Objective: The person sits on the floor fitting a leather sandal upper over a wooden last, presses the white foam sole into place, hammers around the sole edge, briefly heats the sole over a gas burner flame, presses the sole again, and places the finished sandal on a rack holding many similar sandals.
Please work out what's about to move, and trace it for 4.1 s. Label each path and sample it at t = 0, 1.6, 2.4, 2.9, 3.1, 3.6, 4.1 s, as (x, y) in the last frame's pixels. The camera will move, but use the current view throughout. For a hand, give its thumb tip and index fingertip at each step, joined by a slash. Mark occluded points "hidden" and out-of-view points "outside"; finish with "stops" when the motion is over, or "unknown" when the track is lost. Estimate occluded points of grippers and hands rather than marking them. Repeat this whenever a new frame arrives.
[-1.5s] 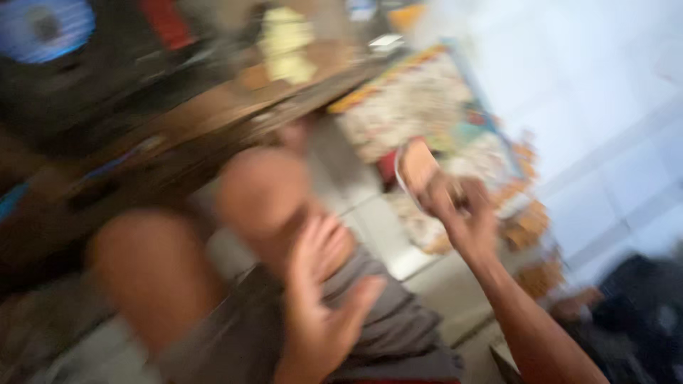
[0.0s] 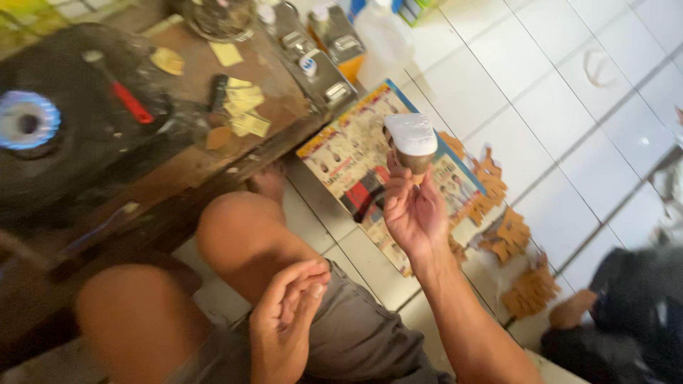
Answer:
finished peach sandal with white sole: (411, 144) outside hidden hidden hidden hidden hidden
left hand: (317, 289)/(314, 265) outside unknown
right hand: (431, 166)/(397, 157) (145, 367)/(99, 352) unknown

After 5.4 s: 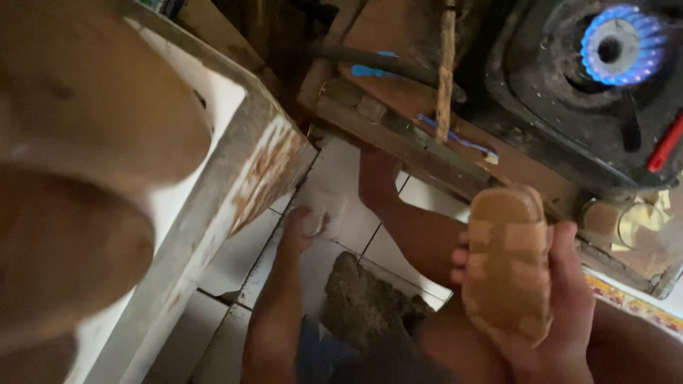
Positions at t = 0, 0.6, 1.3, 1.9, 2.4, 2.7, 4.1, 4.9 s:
peach sandal upper on wooden last: (508, 267) (602, 269) (649, 250) (656, 254) outside outside outside (629, 75)
white foam sole: (316, 222) (573, 59) outside (612, 27) (678, 8) outside outside (537, 278)
left hand: (320, 202)/(319, 204) (523, 125)/(541, 54) (610, 34)/outside (643, 20)/outside (624, 70)/outside (655, 77)/outside (615, 41)/outside (489, 226)/(550, 208)
right hand: (575, 230)/(489, 215) outside/(619, 218) outside/(682, 208) outside outside outside outside outside/(680, 39)

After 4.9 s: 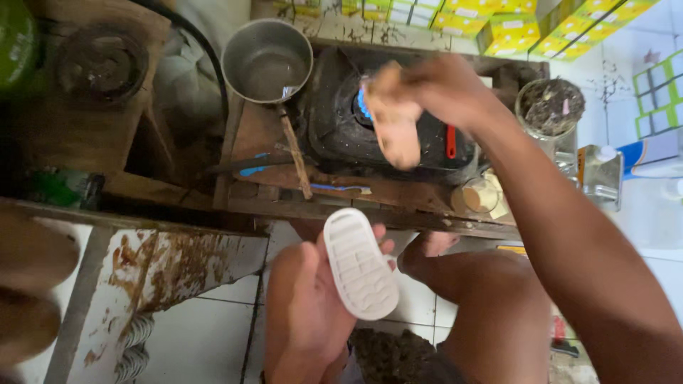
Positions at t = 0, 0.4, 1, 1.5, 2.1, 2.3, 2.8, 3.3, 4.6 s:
peach sandal upper on wooden last: (393, 117) (468, 278) (429, 362) outside outside outside outside outside outside
white foam sole: (360, 263) (359, 299) (389, 358) (388, 350) outside outside outside outside outside
left hand: (305, 243)/(354, 216) (299, 276)/(339, 239) (366, 353)/(390, 299) (369, 368)/(395, 321) outside outside outside outside outside
right hand: (392, 93)/(398, 93) (517, 247)/(446, 230) outside/(454, 335) outside/(446, 361) outside outside outside outside outside

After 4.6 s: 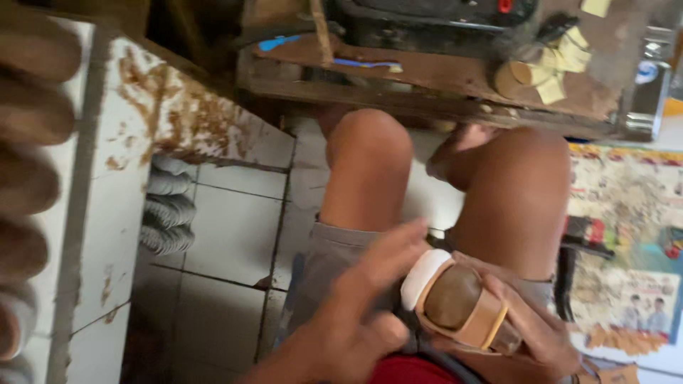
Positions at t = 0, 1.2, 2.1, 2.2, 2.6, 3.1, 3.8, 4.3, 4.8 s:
peach sandal upper on wooden last: (465, 307) (451, 361) (447, 359) (446, 360) (442, 364) (443, 350) (503, 166) (491, 152) (449, 247)
white foam sole: (423, 277) (438, 304) (441, 305) (442, 307) (439, 316) (434, 310) (497, 192) (490, 173) (489, 226)
left hand: (396, 290)/(410, 239) (420, 311)/(449, 302) (412, 315)/(438, 311) (410, 317)/(437, 312) (409, 322)/(436, 317) (441, 359)/(437, 309) (508, 205)/(519, 132) (506, 185)/(507, 136) (498, 300)/(456, 191)
right hand: (435, 342)/(483, 271) (469, 363)/(481, 309) (461, 363)/(480, 315) (457, 366)/(478, 319) (448, 372)/(474, 326) (457, 363)/(472, 289) (505, 216)/(555, 173) (518, 195)/(533, 158) (459, 294)/(445, 260)

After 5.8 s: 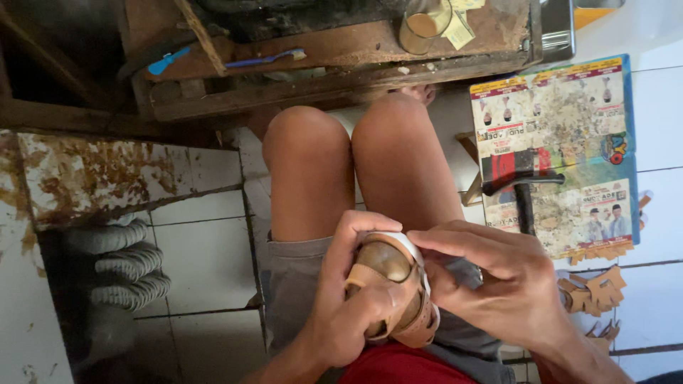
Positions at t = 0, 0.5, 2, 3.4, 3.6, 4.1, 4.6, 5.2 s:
peach sandal upper on wooden last: (388, 286) (387, 277) (375, 246) (371, 240) (371, 245) (415, 334) (398, 276) (386, 272)
white foam sole: (418, 267) (420, 260) (403, 237) (398, 224) (399, 229) (445, 325) (408, 252) (418, 259)
dark metal cobbler's hammer: (523, 195) (523, 195) (487, 205) (519, 307) (504, 296) (538, 271) (502, 207) (499, 207)
left hand: (394, 289)/(392, 232) (390, 281)/(387, 217) (375, 239)/(382, 197) (333, 210)/(358, 179) (320, 208)/(347, 183) (416, 351)/(425, 309) (422, 310)/(406, 260) (389, 259)/(396, 237)
right hand: (426, 264)/(420, 232) (435, 260)/(427, 228) (440, 228)/(417, 211) (465, 307)/(438, 279) (471, 310)/(439, 279) (522, 281)/(461, 267) (469, 254)/(436, 246) (461, 250)/(429, 239)

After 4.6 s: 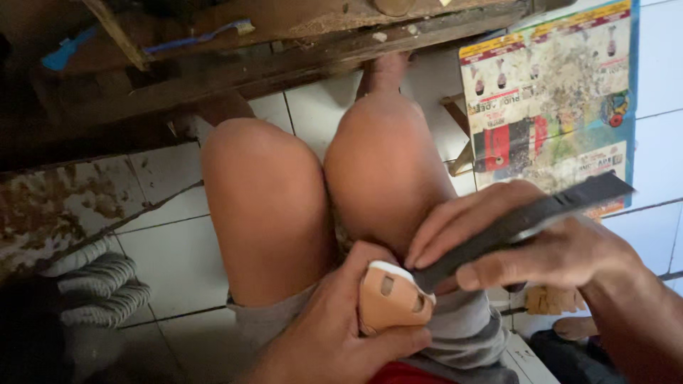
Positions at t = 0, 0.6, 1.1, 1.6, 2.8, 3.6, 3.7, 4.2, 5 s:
peach sandal upper on wooden last: (393, 302) (378, 297) (380, 291) (375, 289) (375, 288) (367, 291) (364, 288) (367, 287) (375, 281)
white foam sole: (401, 272) (414, 278) (417, 269) (411, 255) (414, 257) (403, 245) (401, 241) (402, 243) (396, 238)
dark metal cobbler's hammer: (518, 228) (519, 235) (534, 311) (537, 322) (545, 347) (526, 334) (527, 326) (526, 286) (531, 257)
left hand: (424, 343)/(400, 280) (381, 286)/(385, 248) (375, 266)/(381, 235) (377, 256)/(382, 235) (350, 241)/(387, 240) (383, 270)/(376, 244) (383, 271)/(375, 244) (381, 267)/(371, 233) (396, 296)/(383, 248)
right hand: (475, 279)/(434, 264) (467, 279)/(427, 259) (472, 318)/(450, 277) (457, 321)/(436, 281) (483, 347)/(461, 307) (449, 335)/(430, 294) (450, 330)/(430, 291) (471, 300)/(443, 271) (480, 278)/(439, 258)

